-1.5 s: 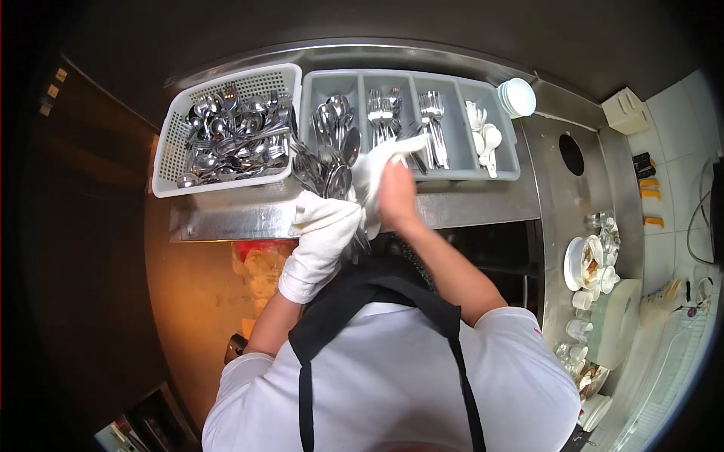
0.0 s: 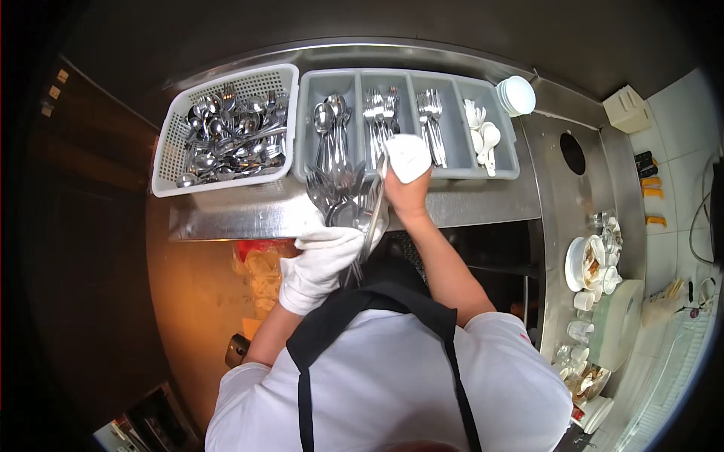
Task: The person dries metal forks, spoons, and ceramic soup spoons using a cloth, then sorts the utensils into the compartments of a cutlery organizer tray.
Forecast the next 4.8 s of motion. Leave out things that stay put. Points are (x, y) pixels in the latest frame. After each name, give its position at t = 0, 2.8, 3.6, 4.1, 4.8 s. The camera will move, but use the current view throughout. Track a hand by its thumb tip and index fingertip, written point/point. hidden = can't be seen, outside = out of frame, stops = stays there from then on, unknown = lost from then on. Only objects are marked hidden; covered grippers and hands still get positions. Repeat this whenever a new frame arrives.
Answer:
white drying cloth: (345, 232) (377, 220) (395, 220) (381, 221) (363, 221)
bunch of metal forks and spoons: (339, 201) (364, 181) (387, 182) (369, 179) (331, 190)
left hand: (338, 255)/(348, 247) (380, 223)/(383, 225) (401, 223)/(406, 216) (389, 213)/(389, 230) (362, 220)/(373, 221)
right hand: (392, 153)/(393, 142) (389, 210)/(392, 208) (401, 187)/(405, 193) (387, 192)/(384, 189) (426, 134)/(410, 147)

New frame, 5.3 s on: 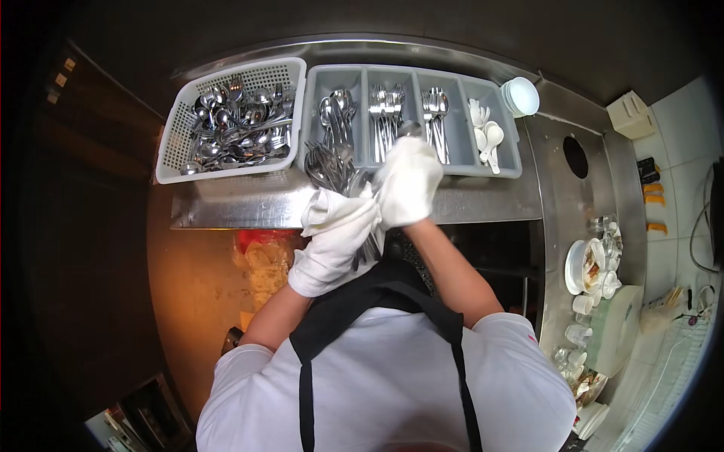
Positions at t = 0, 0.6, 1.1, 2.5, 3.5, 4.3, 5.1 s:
white drying cloth: (362, 217) (357, 239) (348, 228) (374, 226) (373, 239) (330, 212) (311, 206)
bunch of metal forks and spoons: (335, 176) (324, 221) (333, 211) (360, 191) (366, 201) (286, 172) (270, 166)
metal spoon: (405, 138) (362, 161) (338, 128) hidden hidden hidden hidden
metal tablespoon: hidden hidden hidden hidden hidden (308, 168) (297, 144)
left hand: (365, 224)/(371, 208) (338, 255)/(347, 243) (352, 242)/(352, 239) (349, 224)/(376, 228) (377, 247)/(385, 245) (332, 211)/(335, 203) (310, 197)/(316, 195)
right hand: (385, 164)/(386, 165) (368, 188)/(371, 194) (349, 183)/(357, 176) (403, 169)/(403, 171) (399, 182)/(400, 186) (348, 159)/(356, 147) (320, 171)/(325, 170)

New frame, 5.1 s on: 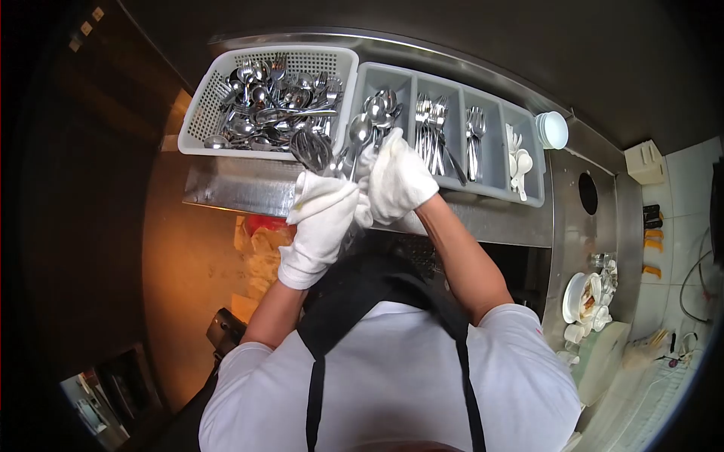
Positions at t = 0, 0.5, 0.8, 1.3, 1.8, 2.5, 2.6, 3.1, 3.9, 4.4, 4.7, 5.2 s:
white drying cloth: (355, 206) (359, 215) (357, 212) (358, 214) (357, 216) (370, 213) (372, 217) (378, 216) (385, 212) (400, 221) (420, 237) (420, 233)
bunch of metal forks and spoons: (321, 158) (335, 166) (332, 162) (331, 168) (345, 159) (361, 180) (357, 178) (377, 167) (371, 166) (396, 173) (416, 206) (426, 194)
metal tablespoon: (358, 141) (376, 148) (371, 118) (371, 118) (371, 118) hidden hidden hidden hidden hidden hidden hidden
metal tablespoon: hidden hidden (359, 182) (381, 170) (389, 132) (389, 111) (389, 111) (389, 111) (389, 111) hidden hidden hidden
small metal spoon: hidden hidden hidden hidden hidden hidden hidden hidden (417, 163) (470, 154) (493, 139) (493, 139)
left hand: (358, 197)/(365, 197) (364, 212)/(369, 208) (359, 203)/(370, 213) (362, 215)/(365, 223) (366, 202)/(370, 206) (372, 219)/(373, 225) (370, 220)/(372, 226) (385, 206)/(390, 217) (388, 206)/(387, 212) (411, 217)/(410, 236) (427, 239)/(428, 251) (429, 243)/(424, 242)
right hand: (369, 172)/(373, 172) (367, 176)/(373, 175) (381, 187)/(384, 182) (372, 182)/(379, 173) (371, 193)/(377, 172) (402, 144)/(402, 149) (411, 143)/(413, 143) (385, 187)/(391, 177) (410, 164)/(414, 158) (418, 194)/(432, 176) (436, 205)/(455, 187) (460, 177)/(464, 179)

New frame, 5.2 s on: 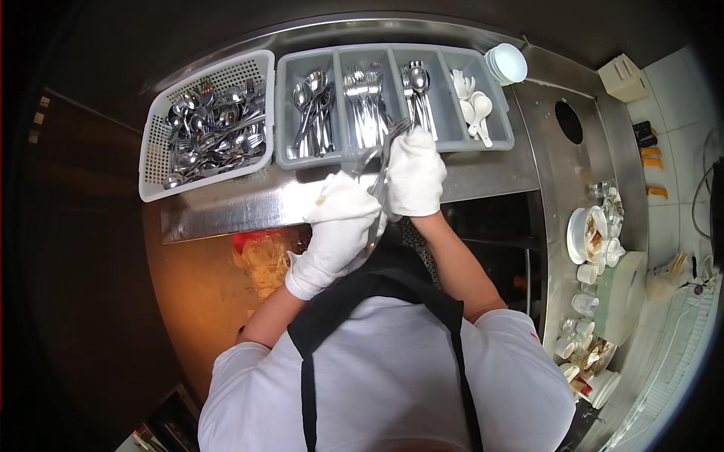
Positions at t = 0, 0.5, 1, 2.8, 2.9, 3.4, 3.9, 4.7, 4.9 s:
white drying cloth: (366, 215) (360, 207) (359, 215) (381, 204) (377, 211) (364, 204) (375, 206) (353, 206) (351, 209)
bunch of metal forks and spoons: (362, 172) (356, 157) (340, 157) (374, 161) (367, 168) (360, 161) (387, 160) hidden hidden
metal fork: hidden hidden hidden (410, 160) (406, 163) (417, 99) stops
metal fork: hidden hidden hidden hidden hidden hidden (394, 176) (367, 92) hidden
metal fork: hidden hidden hidden hidden hidden hidden hidden (361, 177) (371, 129)
left hand: (379, 223)/(373, 223) (366, 198)/(369, 193) (358, 195)/(360, 192) (391, 206)/(395, 216) (386, 214)/(391, 221) (372, 204)/(374, 202) (390, 216)/(396, 214) (362, 216)/(366, 220) (367, 208)/(370, 217)
right hand: (396, 143)/(403, 144) (371, 160)/(373, 157) (371, 182)/(379, 176) (414, 136)/(415, 134) (414, 140)/(419, 133) (380, 167)/(389, 167) (415, 132)/(414, 131) (365, 140)/(370, 131) (363, 161)/(369, 153)

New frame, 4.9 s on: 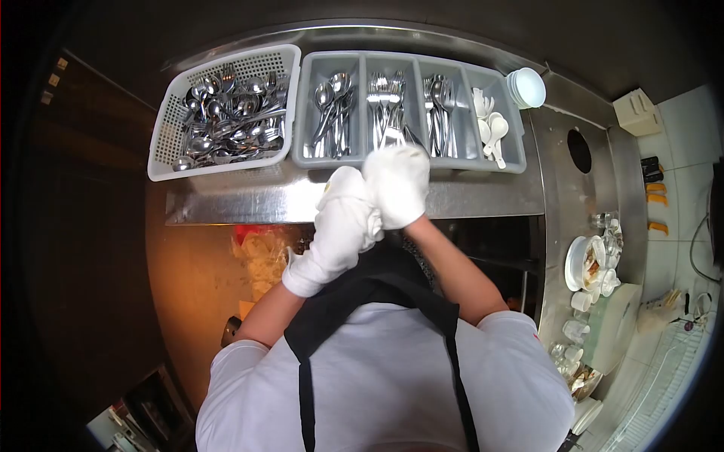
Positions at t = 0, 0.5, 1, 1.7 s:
white drying cloth: (362, 215) (361, 198) (196, 264) (177, 276)
metal fork: (391, 138) (370, 108) hidden hidden
left hand: (378, 216)/(381, 225) (373, 170)/(369, 172) (167, 228)/(187, 238) (160, 244)/(172, 249)
right hand: (379, 169)/(386, 161) (392, 197)/(399, 188) (289, 217)/(291, 212) (226, 119)/(234, 109)

